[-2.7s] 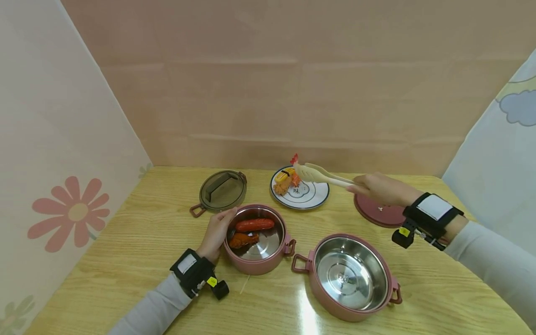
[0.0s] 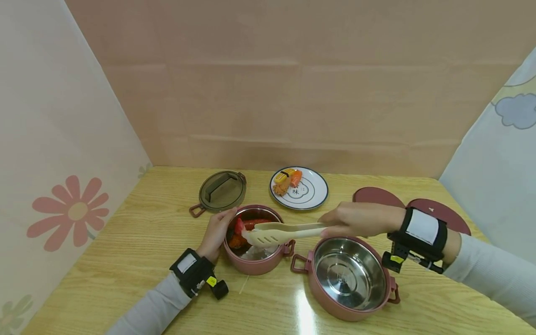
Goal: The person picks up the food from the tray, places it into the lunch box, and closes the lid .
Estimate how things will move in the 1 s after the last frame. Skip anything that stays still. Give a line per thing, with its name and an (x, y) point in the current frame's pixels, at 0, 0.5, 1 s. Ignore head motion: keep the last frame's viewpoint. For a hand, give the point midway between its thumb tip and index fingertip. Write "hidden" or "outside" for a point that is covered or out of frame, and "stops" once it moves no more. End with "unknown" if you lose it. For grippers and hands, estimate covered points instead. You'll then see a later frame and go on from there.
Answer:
cream tongs: (310, 230) (303, 231) (300, 225)
white shrimp sushi with red tail: (249, 234) (248, 247) (250, 249)
right hand: (329, 240) (324, 236) (322, 228)

